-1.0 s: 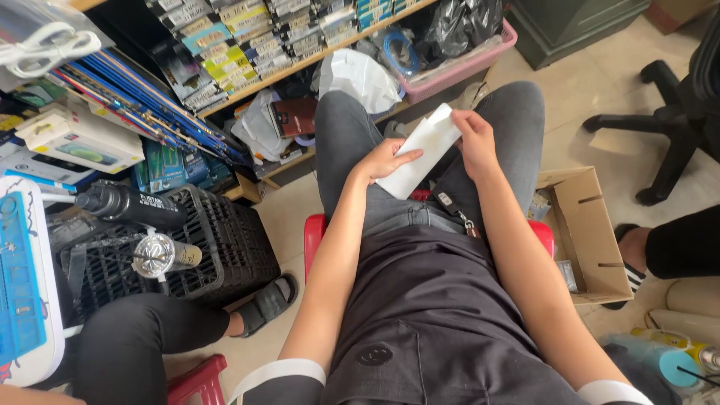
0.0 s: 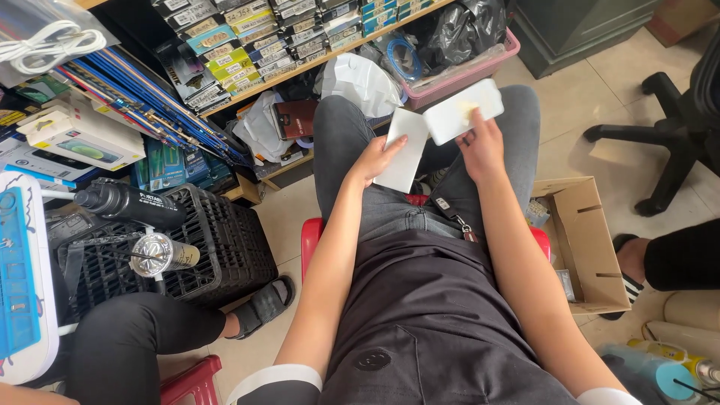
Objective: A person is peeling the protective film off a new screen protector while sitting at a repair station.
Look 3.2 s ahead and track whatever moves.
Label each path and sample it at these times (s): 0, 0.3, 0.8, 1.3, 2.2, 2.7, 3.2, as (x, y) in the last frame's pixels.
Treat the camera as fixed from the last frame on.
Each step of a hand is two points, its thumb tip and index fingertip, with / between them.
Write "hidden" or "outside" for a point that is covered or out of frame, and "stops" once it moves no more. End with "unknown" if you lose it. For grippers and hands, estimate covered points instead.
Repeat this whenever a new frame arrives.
screen protector with gold logo: (462, 110) (439, 129) (435, 125) (433, 126) (436, 131) (428, 118) (432, 122)
right hand: (477, 110)/(470, 107) (446, 121)/(459, 104) (423, 139)/(412, 129) (417, 150)/(408, 132) (443, 123)/(456, 93) (415, 152)/(406, 144) (420, 145)/(414, 126)

